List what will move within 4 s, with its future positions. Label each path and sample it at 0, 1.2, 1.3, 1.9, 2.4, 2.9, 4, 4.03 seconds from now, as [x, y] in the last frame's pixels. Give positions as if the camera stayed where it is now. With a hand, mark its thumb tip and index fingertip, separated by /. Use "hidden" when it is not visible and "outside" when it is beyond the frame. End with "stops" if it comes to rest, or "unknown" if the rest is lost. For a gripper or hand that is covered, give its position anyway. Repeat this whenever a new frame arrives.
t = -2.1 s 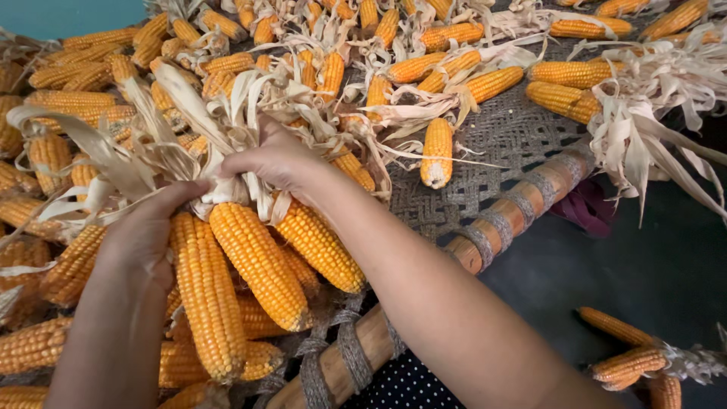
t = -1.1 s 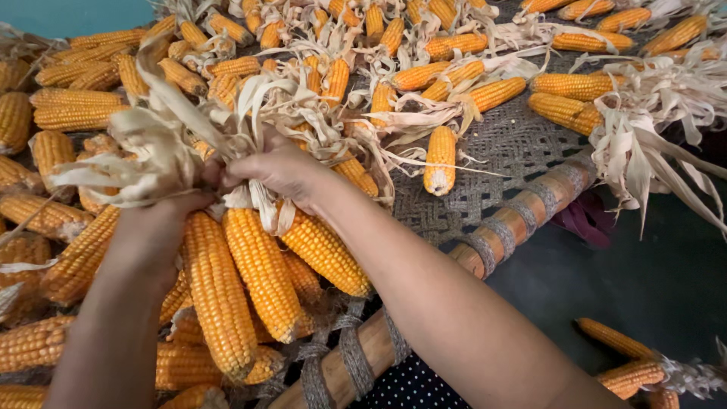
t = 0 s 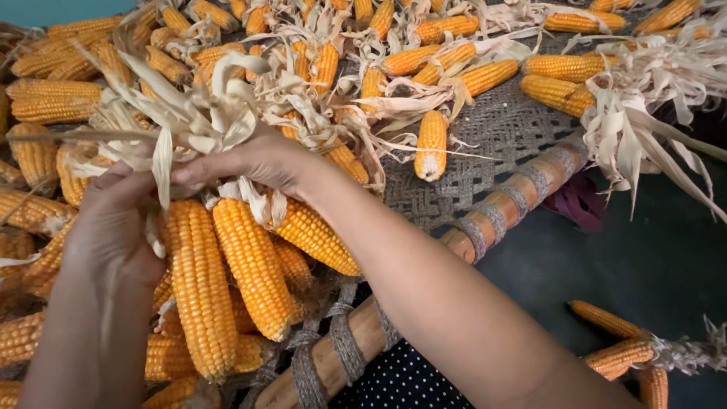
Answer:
bunch of three corn cobs with husks: [239, 229] [241, 223] [240, 223] [223, 217] [247, 224] [244, 226] [246, 239] [246, 239]
left hand: [171, 164]/[165, 152] [207, 167]/[165, 159] [202, 166]/[164, 160] [151, 169]/[137, 167] [205, 172]/[197, 164] [200, 189]/[165, 196] [212, 179]/[188, 153] [212, 178]/[194, 154]
right hand: [197, 180]/[198, 158] [205, 123]/[228, 99] [201, 124]/[227, 92] [249, 134]/[258, 124] [235, 93]/[218, 123] [216, 114]/[220, 121] [169, 171]/[175, 119] [171, 159]/[174, 127]

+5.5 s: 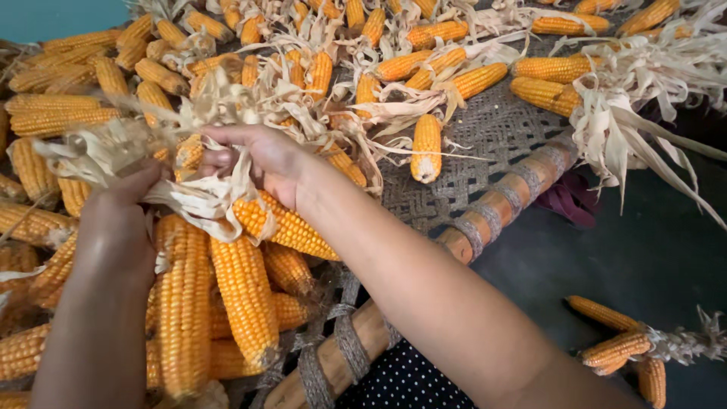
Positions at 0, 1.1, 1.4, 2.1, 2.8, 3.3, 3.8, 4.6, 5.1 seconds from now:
left hand: [148, 162]/[163, 152] [207, 179]/[201, 179] [236, 184]/[226, 140] [226, 176]/[185, 94] [171, 149]/[174, 171] [113, 157]/[142, 154] outside/[15, 166] [110, 153]/[118, 156] [212, 178]/[182, 148]
right hand: [204, 123]/[195, 135] [214, 158]/[227, 122] [218, 135]/[205, 137] [195, 173]/[189, 159] [166, 144]/[162, 146] [166, 112]/[181, 139] [182, 107]/[198, 117] [159, 129]/[179, 141] [207, 135]/[212, 149]

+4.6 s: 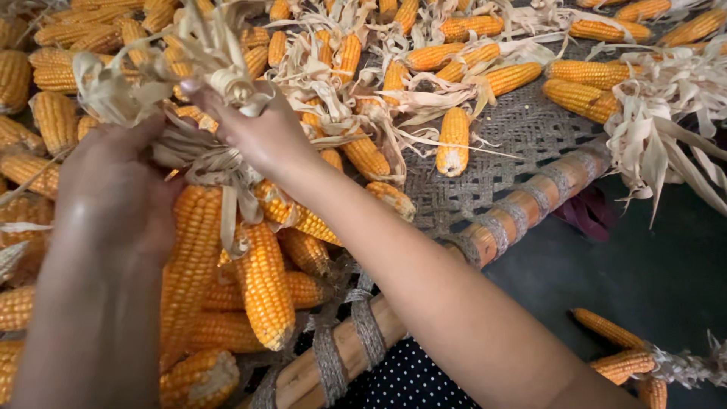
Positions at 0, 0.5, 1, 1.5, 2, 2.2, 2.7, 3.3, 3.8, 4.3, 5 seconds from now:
left hand: [144, 115]/[151, 119] [240, 152]/[214, 118] [207, 145]/[191, 111] [197, 151]/[179, 124] [183, 136]/[205, 124] [225, 161]/[221, 137] [221, 147]/[225, 139] [223, 138]/[212, 133] [189, 129]/[188, 123] [200, 144]/[197, 149] [161, 101]/[169, 120]
right hand: [191, 97]/[208, 112] [236, 110]/[237, 124] [212, 148]/[214, 139] [196, 111]/[228, 156] [223, 149]/[212, 96] [225, 143]/[209, 97] [225, 102]/[228, 115] [226, 106]/[224, 132] [234, 82]/[249, 113] [205, 147]/[241, 116] [206, 149]/[197, 129]

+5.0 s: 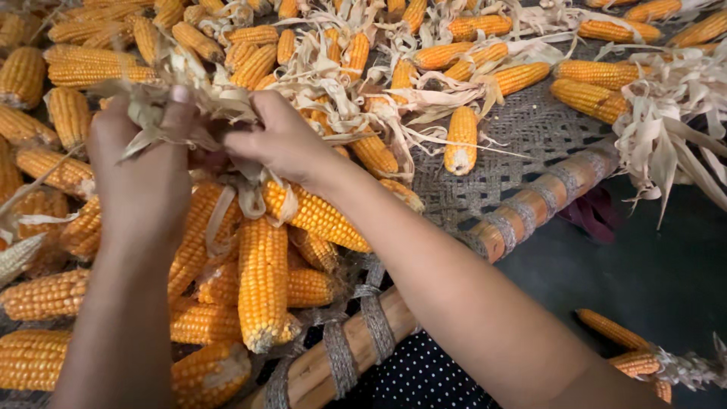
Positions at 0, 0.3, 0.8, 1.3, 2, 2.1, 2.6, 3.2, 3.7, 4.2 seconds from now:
bunch of three corn cobs with husks: [259, 222] [261, 223] [254, 220] [254, 224] [250, 224] [254, 222] [249, 226] [247, 231] stops
left hand: [181, 96]/[188, 115] [221, 112]/[185, 96] [214, 147]/[197, 165] [209, 121]/[204, 142] [28, 56]/[7, 38] [103, 78]/[122, 121] [97, 109]/[122, 109] [185, 118]/[176, 106] [200, 118]/[170, 123] [241, 156]/[174, 79]
right hand: [222, 144]/[212, 125] [218, 146]/[209, 112] [246, 92]/[248, 126] [230, 100]/[209, 99] [232, 105]/[242, 138] [235, 99]/[242, 135] [202, 101]/[217, 146] [240, 98]/[248, 129] [240, 103]/[204, 106] [257, 112]/[238, 111]

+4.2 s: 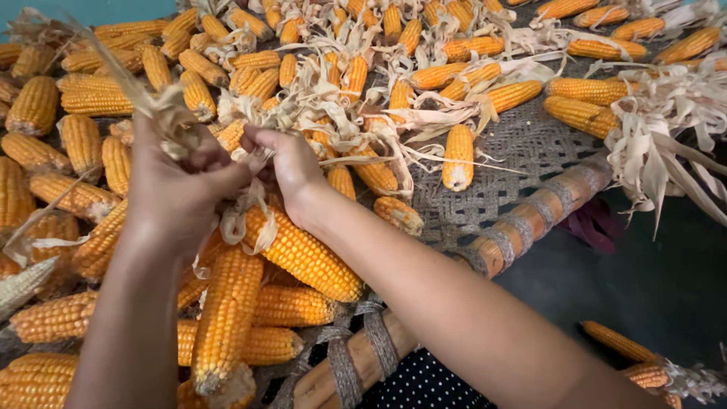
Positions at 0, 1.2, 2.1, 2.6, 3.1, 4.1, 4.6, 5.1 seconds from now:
left hand: [245, 174]/[182, 104] [214, 172]/[213, 156] [219, 147]/[214, 153] [187, 148]/[156, 148] [187, 132]/[177, 131] [197, 144]/[178, 133] [194, 160]/[190, 143] [217, 143]/[225, 159]
right hand: [259, 132]/[241, 131] [219, 155]/[222, 133] [226, 131]/[222, 155] [213, 150]/[215, 149] [248, 136]/[230, 141] [218, 171]/[211, 141] [199, 189]/[182, 142] [237, 99]/[239, 149]

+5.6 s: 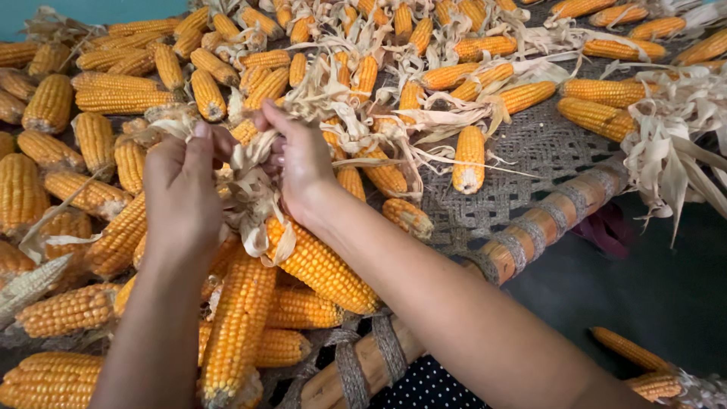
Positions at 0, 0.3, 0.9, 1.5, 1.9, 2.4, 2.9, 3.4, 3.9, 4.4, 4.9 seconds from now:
bunch of three corn cobs with husks: [256, 250] [258, 250] [255, 240] [261, 246] [265, 251] [266, 251] [261, 256] [263, 251] [261, 244] [272, 246] [273, 249]
left hand: [201, 124]/[233, 153] [204, 125]/[232, 156] [208, 138]/[174, 168] [249, 177]/[248, 169] [236, 152]/[252, 172] [242, 151]/[250, 149] [231, 140]/[229, 161] [217, 143]/[186, 140] [218, 141]/[173, 117] [231, 150]/[191, 121] [221, 134]/[249, 159]
right hand: [272, 102]/[264, 135] [296, 110]/[291, 130] [237, 145]/[238, 142] [233, 137]/[239, 136] [261, 95]/[282, 91] [250, 125]/[230, 128] [279, 112]/[285, 136] [242, 155]/[247, 144] [230, 158]/[221, 129] [262, 167]/[244, 137] [239, 125]/[230, 134]

